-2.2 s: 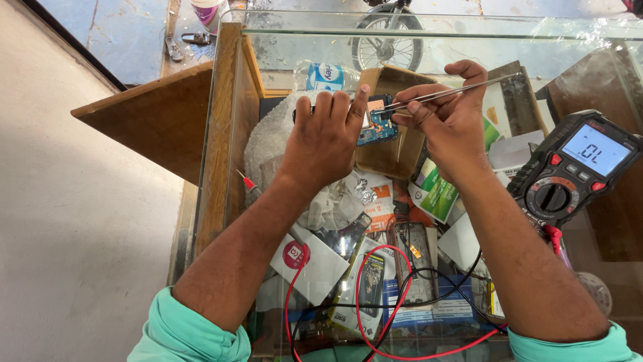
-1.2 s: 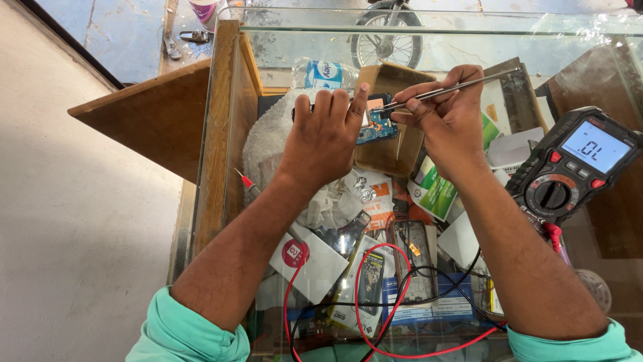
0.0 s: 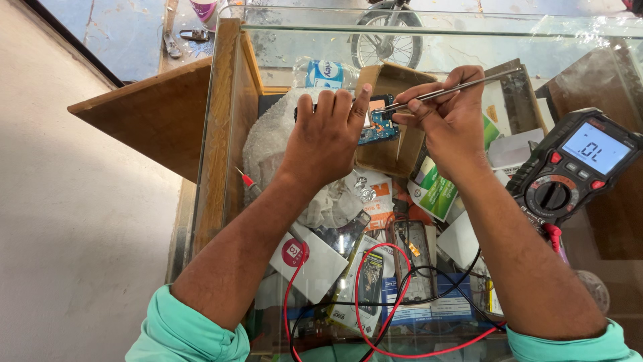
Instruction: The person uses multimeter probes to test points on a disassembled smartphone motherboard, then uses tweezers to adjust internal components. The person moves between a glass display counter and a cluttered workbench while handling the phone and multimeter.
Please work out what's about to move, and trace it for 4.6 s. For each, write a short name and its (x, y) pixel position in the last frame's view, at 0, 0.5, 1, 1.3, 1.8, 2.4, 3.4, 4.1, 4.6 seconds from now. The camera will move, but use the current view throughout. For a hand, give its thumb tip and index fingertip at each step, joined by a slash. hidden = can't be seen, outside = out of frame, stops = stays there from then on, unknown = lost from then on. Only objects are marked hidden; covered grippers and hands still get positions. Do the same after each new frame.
disassembled smartphone with blue motherboard: (352, 121) (352, 122) (352, 122) (352, 121) (353, 121) (353, 119) (363, 110) (367, 109) (367, 114)
long metal tweezers: (450, 90) (450, 90) (451, 90) (451, 90) (451, 91) (435, 101) (441, 104) (522, 57) (481, 70)
left hand: (348, 125)/(362, 84) (347, 126)/(362, 85) (347, 126)/(362, 85) (347, 127)/(362, 85) (349, 126)/(363, 84) (346, 125)/(360, 83) (366, 125)/(390, 119) (371, 123)/(393, 116) (379, 145)/(393, 123)
right hand: (416, 101)/(446, 82) (416, 101)/(446, 82) (417, 102)/(445, 83) (417, 101)/(446, 82) (416, 101)/(446, 81) (396, 115)/(420, 104) (412, 97)/(428, 98) (506, 65)/(526, 35) (453, 75)/(483, 57)

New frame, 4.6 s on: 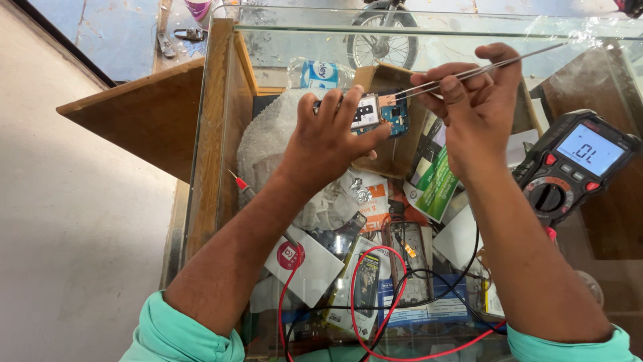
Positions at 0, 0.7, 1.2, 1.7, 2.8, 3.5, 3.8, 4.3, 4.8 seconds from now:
disassembled smartphone with blue motherboard: (362, 116) (364, 113) (364, 113) (369, 118) (364, 116) (364, 116) (363, 116) (363, 93) (338, 84)
long metal tweezers: (476, 71) (470, 80) (469, 81) (464, 87) (455, 90) (454, 92) (455, 90) (506, 82) (475, 83)
left hand: (374, 147)/(388, 124) (364, 130)/(387, 121) (366, 129)/(387, 121) (368, 135)/(391, 124) (365, 135)/(384, 127) (361, 133)/(381, 127) (361, 134)/(382, 127) (371, 115)/(365, 87) (299, 73)/(332, 55)
right hand: (448, 77)/(478, 59) (439, 86)/(468, 71) (439, 86)/(469, 72) (438, 90)/(465, 84) (431, 94)/(458, 83) (429, 95)/(452, 84) (430, 93)/(456, 83) (489, 73)/(515, 68) (455, 80)/(475, 72)

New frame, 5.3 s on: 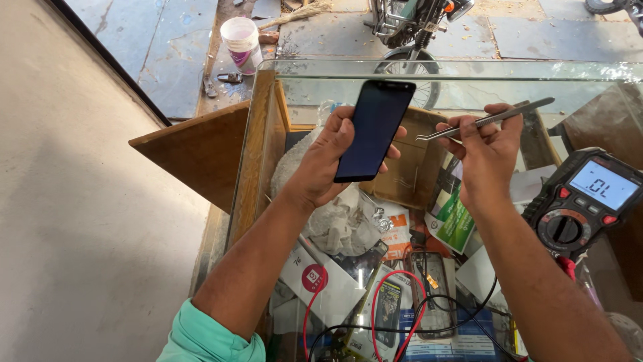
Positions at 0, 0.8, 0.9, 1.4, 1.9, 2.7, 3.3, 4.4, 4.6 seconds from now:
disassembled smartphone with blue motherboard: (374, 131) (361, 123) (361, 122) (374, 127) (375, 129) (378, 134) (381, 123) (392, 216) (390, 223)
long metal tweezers: (485, 121) (483, 118) (482, 118) (402, 188) (395, 192) (391, 212) (366, 232) (418, 234) (419, 230)
left hand: (347, 124)/(367, 109) (345, 112)/(355, 104) (340, 112)/(354, 103) (347, 119)/(365, 107) (346, 120)/(367, 108) (351, 126)/(371, 115) (368, 133)/(373, 119) (385, 221)/(374, 185) (378, 235)/(356, 196)
right hand: (468, 118)/(486, 110) (464, 117)/(482, 103) (465, 117)/(482, 103) (384, 196)/(378, 174) (376, 198)/(365, 176) (375, 222)/(372, 213) (378, 241)/(371, 228) (396, 234)/(390, 223) (396, 235)/(390, 224)

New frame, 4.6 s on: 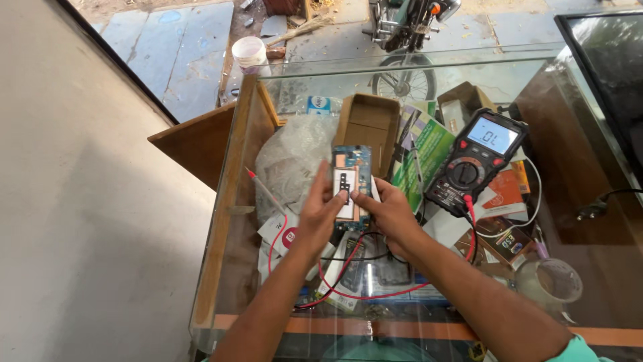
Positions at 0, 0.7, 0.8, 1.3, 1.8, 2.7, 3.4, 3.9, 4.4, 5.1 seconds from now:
disassembled smartphone with blue motherboard: (352, 187) (325, 192) (294, 184) (295, 187) (299, 182) (258, 252) outside outside outside outside
long metal tweezers: (375, 191) (330, 218) (323, 222) (291, 241) (314, 234) (279, 317) outside outside outside outside
black and red multimeter with probe leads: (475, 163) (475, 163) (475, 163) (455, 152) (337, 163) (324, 211) outside outside outside hidden
left hand: (341, 196)/(326, 168) (315, 194)/(320, 196) (288, 189)/(293, 189) (293, 184)/(299, 186) (293, 174)/(300, 168) (248, 256)/(264, 244) outside outside outside outside
right hand: (354, 195)/(352, 189) (350, 216)/(345, 205) (358, 205)/(362, 172) (432, 170)/(439, 166) (328, 179)/(332, 161) (325, 231)/(307, 222) outside outside outside outside

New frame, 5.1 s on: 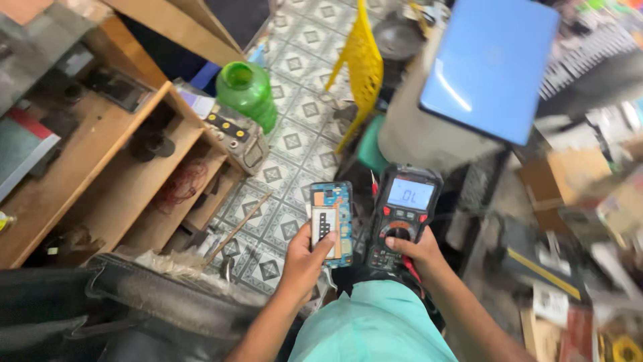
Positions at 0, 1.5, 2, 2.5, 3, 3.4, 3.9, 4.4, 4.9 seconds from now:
disassembled smartphone with blue motherboard: (332, 224) outside outside outside outside outside outside outside outside
long metal tweezers: (310, 221) hidden hidden hidden outside outside outside outside outside
black and red multimeter with probe leads: (401, 221) outside outside outside (520, 40) (507, 43) (472, 16) (494, 30) (499, 45)
left hand: (334, 234)/(335, 222) outside outside outside outside outside outside outside outside
right hand: (387, 242)/(386, 226) outside outside outside (523, 3)/(535, 19) (525, 11)/(531, 28) outside/(497, 7) outside/(508, 15) (507, 17)/(512, 28)

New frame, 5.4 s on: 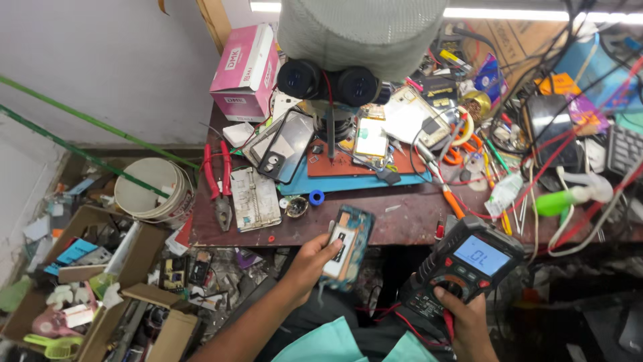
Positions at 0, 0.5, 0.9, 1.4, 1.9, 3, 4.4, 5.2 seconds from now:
disassembled smartphone with blue motherboard: (347, 247) (402, 227) (361, 223) (356, 222) (346, 214) (357, 217) (363, 219) (354, 218)
long metal tweezers: (330, 236) hidden hidden hidden (330, 195) (340, 199) (347, 200) (339, 198)
black and red multimeter with probe leads: (460, 276) (543, 276) (490, 274) (492, 166) (517, 162) (492, 157) stops
left hand: (341, 240)/(350, 244) (400, 264)/(391, 219) (363, 254)/(349, 215) (362, 250)/(345, 207) (353, 242)/(333, 197) (358, 248)/(344, 204) (359, 245)/(350, 206) (354, 243)/(344, 201)
right hand: (438, 291)/(446, 269) (510, 307)/(509, 272) (470, 295)/(461, 262) (467, 157)/(469, 144) (490, 176)/(495, 159) (500, 273)/(519, 266) outside/(517, 350) (434, 268)/(435, 219)

